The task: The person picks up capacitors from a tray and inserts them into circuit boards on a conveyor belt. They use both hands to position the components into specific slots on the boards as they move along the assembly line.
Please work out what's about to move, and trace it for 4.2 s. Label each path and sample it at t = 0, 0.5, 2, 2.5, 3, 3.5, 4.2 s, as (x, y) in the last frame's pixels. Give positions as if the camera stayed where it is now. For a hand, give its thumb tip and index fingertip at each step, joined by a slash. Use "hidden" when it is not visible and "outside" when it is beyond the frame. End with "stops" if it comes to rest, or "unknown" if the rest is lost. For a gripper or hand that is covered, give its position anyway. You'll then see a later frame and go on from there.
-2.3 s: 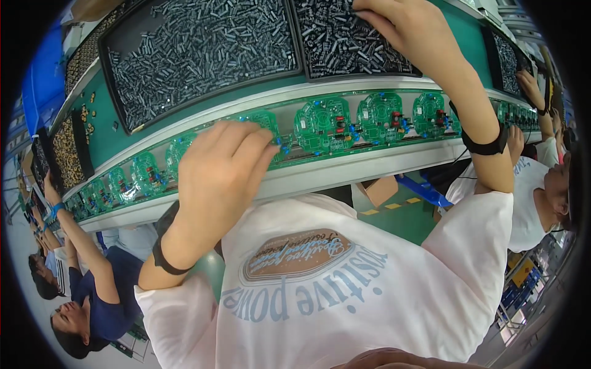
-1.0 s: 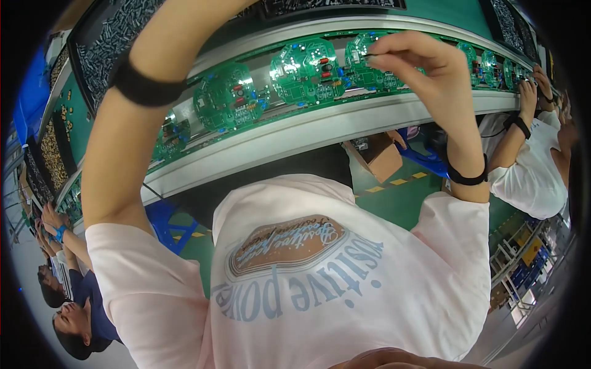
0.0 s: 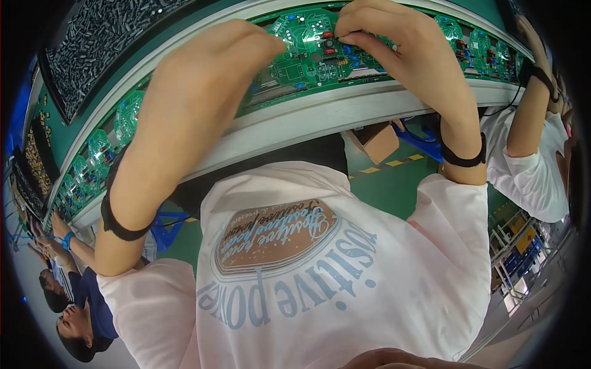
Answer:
small black capacitor: (336, 39) (350, 35) hidden hidden hidden hidden hidden
black cylindrical capacitor: hidden (243, 65) (264, 45) (272, 48) hidden hidden hidden
left hand: (246, 64)/(281, 42) (222, 71)/(231, 63) (252, 47)/(259, 37) (257, 52)/(263, 42) (255, 63)/(259, 53) unknown
right hand: (347, 41)/(350, 34) (362, 41)/(363, 32) (382, 43)/(379, 33) (389, 44)/(385, 32) (394, 42)/(389, 30) (404, 23)/(394, 7) outside

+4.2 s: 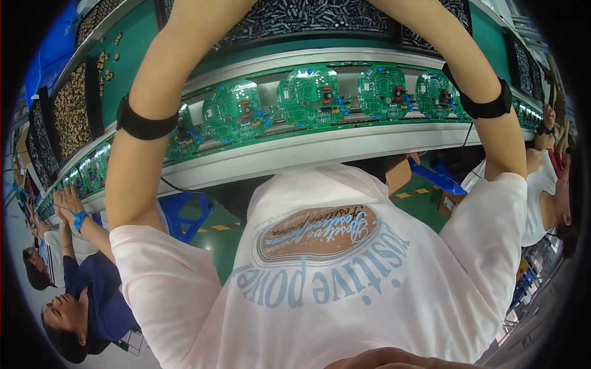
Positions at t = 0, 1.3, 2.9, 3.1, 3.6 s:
black cylindrical capacitor: hidden (245, 100) (240, 78) (247, 74) (250, 78)
left hand: outside (231, 105)/(235, 92) (226, 82)/(236, 68) (234, 72)/(241, 63) (253, 76)/(250, 69)
right hand: outside (372, 66)/(361, 53) (379, 35)/(366, 18) outside outside

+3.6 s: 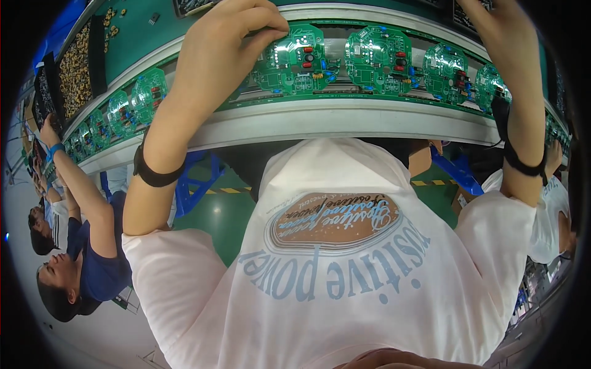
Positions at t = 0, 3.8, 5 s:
left hand: (291, 32)/(288, 23) (296, 85)/(299, 78) unknown

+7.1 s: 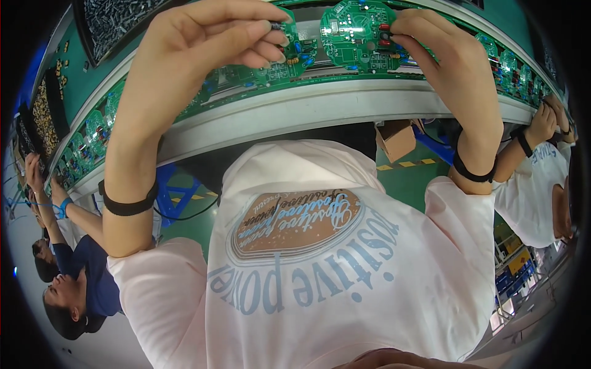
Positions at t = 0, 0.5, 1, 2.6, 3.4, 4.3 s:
black cylindrical capacitor: (276, 27) (285, 23) (300, 26) hidden hidden hidden
black cylindrical capacitor: hidden (371, 38) (352, 44) (368, 42) hidden hidden
left hand: (246, 28)/(268, 17) (271, 25)/(273, 19) (280, 31)/(286, 20) (303, 27)/(305, 21) unknown
right hand: (403, 47)/(408, 35) (385, 44)/(383, 27) (362, 55)/(364, 38) (378, 51)/(382, 42) (401, 30)/(395, 3) unknown

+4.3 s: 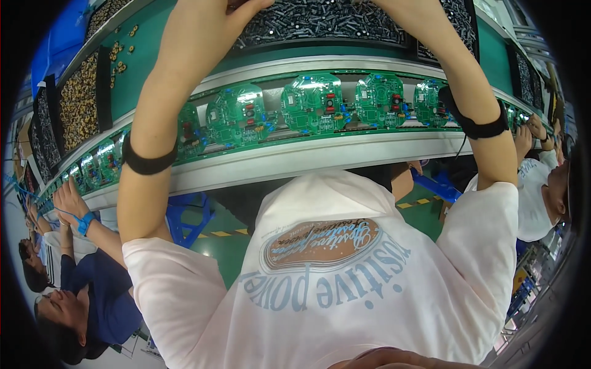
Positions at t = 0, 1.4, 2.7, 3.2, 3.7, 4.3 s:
black cylindrical capacitor: hidden (245, 97) (251, 89) (254, 93) (258, 86) hidden
left hand: (267, 4)/outside (234, 100)/(247, 90) (264, 83)/(264, 72) (254, 95)/(251, 88) (248, 88)/(249, 81) (248, 83)/(253, 72)
right hand: outside (340, 82)/(343, 78) (377, 43)/(372, 30) unknown

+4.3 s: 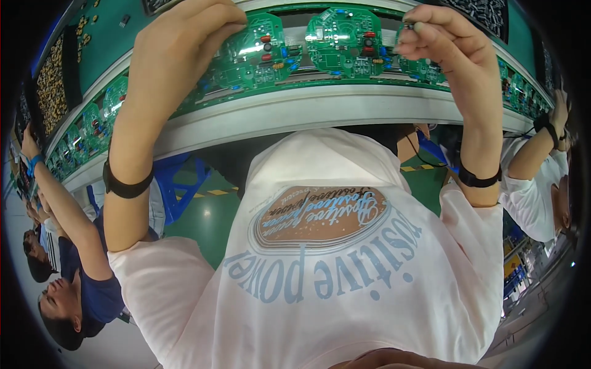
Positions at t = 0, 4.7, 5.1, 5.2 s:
right hand: (418, 27)/(406, 19) (402, 39)/(409, 34) (404, 54)/(407, 45) (395, 50)/(395, 40)

